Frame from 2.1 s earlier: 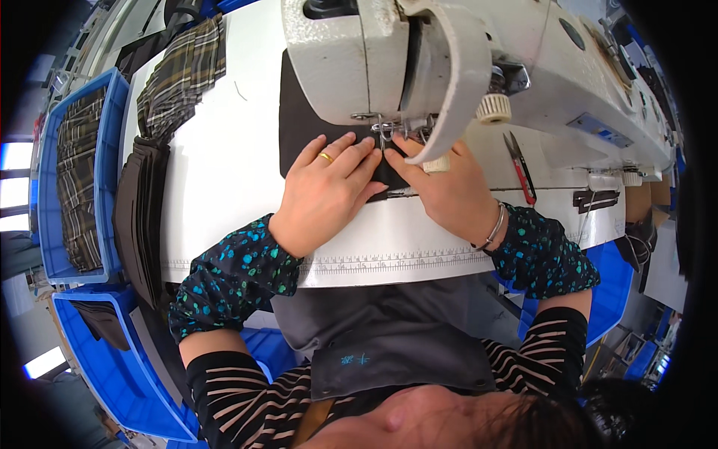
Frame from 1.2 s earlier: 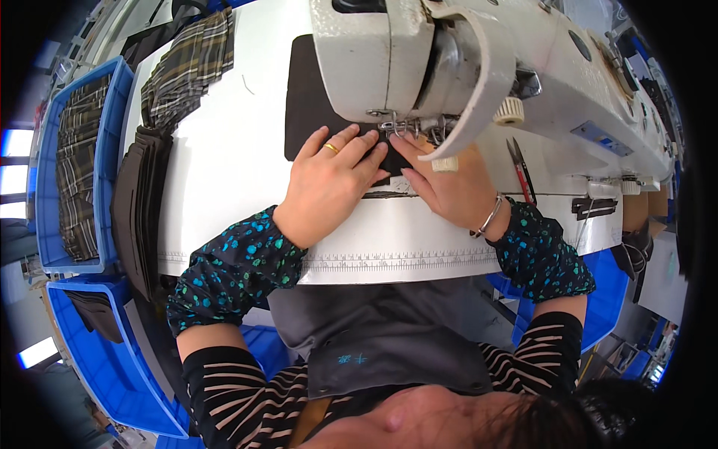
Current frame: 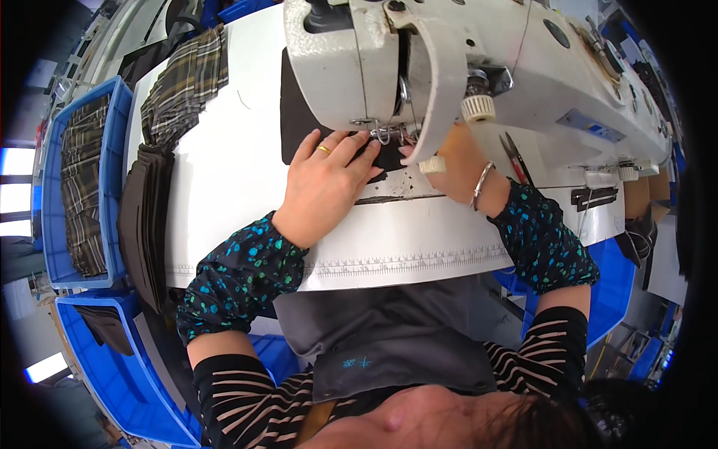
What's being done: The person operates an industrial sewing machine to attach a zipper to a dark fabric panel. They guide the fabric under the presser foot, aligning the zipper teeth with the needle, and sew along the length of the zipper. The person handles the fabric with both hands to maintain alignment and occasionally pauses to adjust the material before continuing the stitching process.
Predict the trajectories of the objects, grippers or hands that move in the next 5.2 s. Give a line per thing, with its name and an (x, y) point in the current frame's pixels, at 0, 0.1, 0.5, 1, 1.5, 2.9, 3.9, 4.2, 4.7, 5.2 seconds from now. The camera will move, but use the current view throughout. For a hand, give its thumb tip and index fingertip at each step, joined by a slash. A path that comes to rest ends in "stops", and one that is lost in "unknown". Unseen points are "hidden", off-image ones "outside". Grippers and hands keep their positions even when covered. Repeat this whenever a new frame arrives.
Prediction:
dark fabric panel with zipper: (334, 126) (339, 128) (403, 144) (440, 147) (428, 146) (456, 149) (420, 143) (405, 137) stops
left hand: (373, 173)/(372, 148) (372, 173)/(371, 147) (361, 173)/(366, 148) (345, 170)/(363, 146) (351, 173)/(366, 156) (397, 157)/(416, 129) (333, 182)/(330, 162) (326, 144)/(329, 126) (335, 130)/(353, 113) (343, 125)/(362, 99)
right hand: (411, 161)/(402, 143) (408, 161)/(402, 141) (403, 168)/(409, 138) (415, 188)/(419, 152) unknown

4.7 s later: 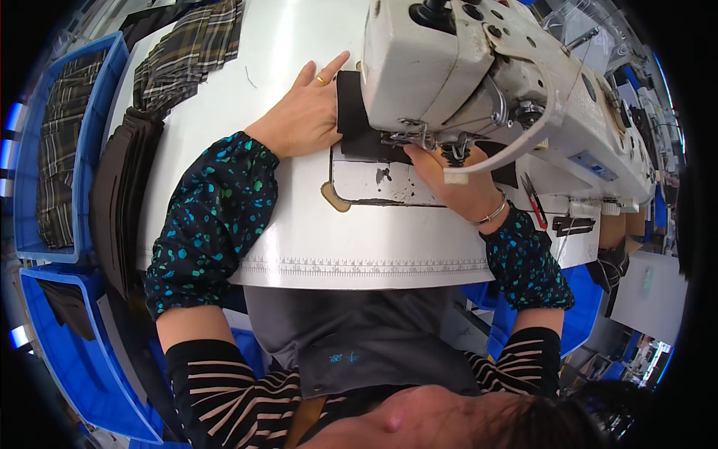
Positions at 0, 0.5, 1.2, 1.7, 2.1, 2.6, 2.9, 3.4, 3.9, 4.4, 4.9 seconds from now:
left hand: (337, 126)/(358, 112) (347, 122)/(371, 99) (362, 175)/(380, 152) (364, 178)/(387, 154) (368, 173)/(390, 153) (370, 174)/(389, 154) (366, 173)/(386, 151) (357, 177)/(374, 153) (359, 176)/(373, 157) (361, 176)/(372, 158) (366, 175)/(379, 155)
right hand: (416, 169)/(430, 167) (416, 173)/(409, 151) (422, 185)/(417, 155) (672, 178)/(671, 179) (659, 198)/(655, 193) (648, 206)/(653, 199) (630, 195)/(631, 186) (450, 203)/(458, 181) (400, 190)/(404, 174) (395, 192)/(400, 170) (391, 191)/(401, 167)

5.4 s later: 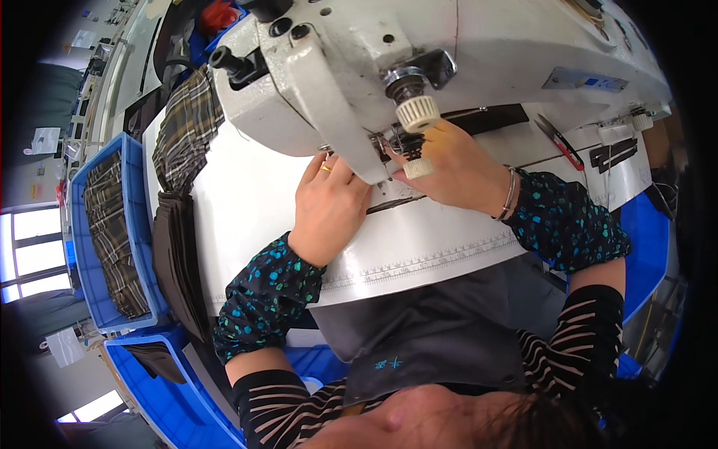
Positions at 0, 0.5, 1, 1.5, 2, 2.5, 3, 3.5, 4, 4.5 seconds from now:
dark fabric panel with zipper: (415, 132) (413, 135) (410, 139) (442, 196) (430, 211) (438, 209) (434, 212) stops
left hand: (366, 178)/(368, 163) (365, 178)/(366, 162) (366, 179)/(366, 162) (372, 190)/(367, 165) (381, 200)/(373, 169) (388, 206)/(375, 167) (385, 207)/(372, 162) (384, 208)/(374, 162) (387, 208)/(376, 160) (390, 208)/(377, 159)
right hand: (402, 180)/(399, 156) (402, 179)/(399, 155) (411, 163)/(405, 130) (417, 207)/(423, 185) (408, 213)/(396, 177) (412, 226)/(402, 172) (409, 222)/(403, 165) (408, 221)/(409, 170) (423, 206)/(416, 183) (434, 148)/(418, 182)

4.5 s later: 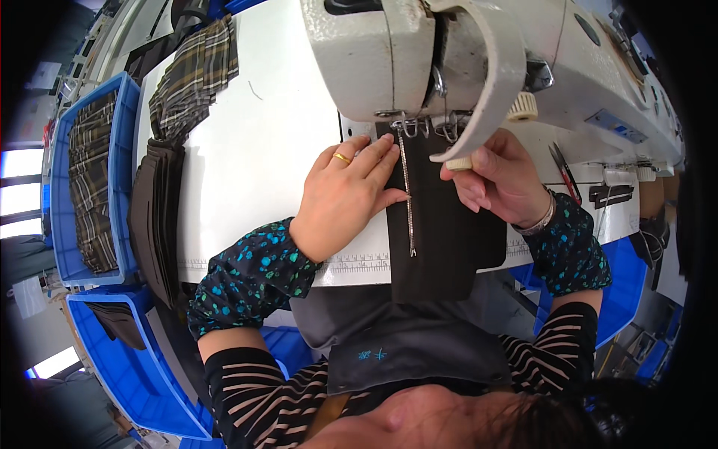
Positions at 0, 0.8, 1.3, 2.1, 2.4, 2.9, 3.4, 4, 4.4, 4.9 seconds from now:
dark fabric panel with zipper: (438, 205) (444, 212) (441, 207) (437, 202) (444, 187) (442, 181) (442, 180) (451, 180) (454, 183) (444, 196)
left hand: (396, 198)/(394, 146) (393, 197)/(387, 151) (397, 193)/(396, 142) (390, 186)/(385, 140) (365, 204)/(366, 171) (392, 245)/(396, 234) (400, 252)/(402, 242) (409, 266)/(407, 258) (407, 267)/(405, 258) (392, 280)/(394, 262)
right hand: (470, 146)/(441, 176) (418, 209)/(418, 148) (421, 203)/(410, 137) (413, 213)/(409, 151) (418, 292)/(399, 244) (444, 236)/(421, 219) (440, 244)/(417, 224) (516, 208)/(496, 201) (473, 251)/(461, 237) (498, 272)/(504, 268)

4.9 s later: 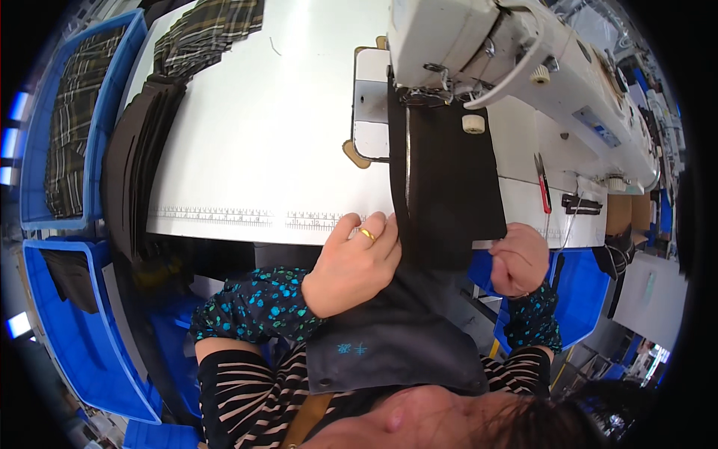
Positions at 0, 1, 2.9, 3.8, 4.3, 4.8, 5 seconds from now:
dark fabric panel with zipper: (443, 180) (437, 177) (432, 153) (429, 130) (428, 119) stops
left hand: (384, 255)/(388, 237) (385, 218)/(394, 164) (392, 169)/(396, 116) (395, 168)/(400, 131) (399, 157)/(398, 124) (402, 171)/(401, 132) (400, 168)/(400, 136)
right hand: (484, 256)/(490, 253) (408, 233)/(412, 194) (405, 186)/(418, 140) (410, 186)/(420, 145) (413, 171)/(419, 126) (425, 163)/(424, 137) (420, 168)/(416, 132)

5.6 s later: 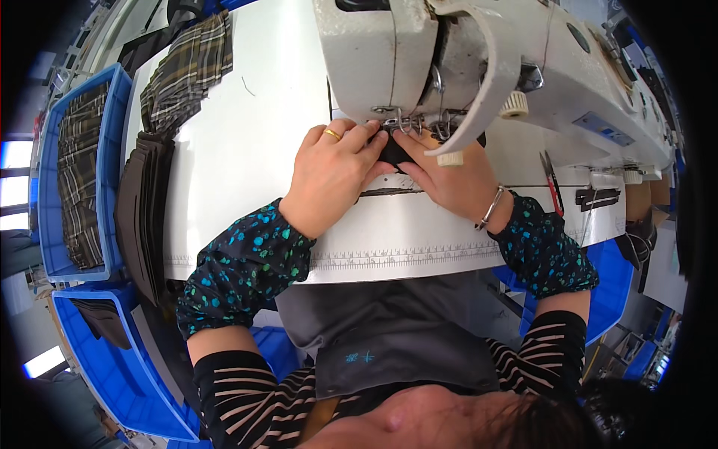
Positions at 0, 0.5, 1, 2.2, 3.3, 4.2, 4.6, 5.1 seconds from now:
dark fabric panel with zipper: (409, 129) (416, 130) (422, 137) (419, 135) (447, 175) (437, 179) (436, 177) (436, 172)
left hand: (385, 169)/(380, 136) (385, 164)/(381, 135) (391, 166)/(392, 138) (389, 163)/(387, 134) (396, 216)/(389, 184) (382, 184)/(373, 144) (386, 191)/(378, 147) (386, 184)/(381, 139)
right hand: (404, 168)/(396, 135) (425, 149)/(432, 142) unknown

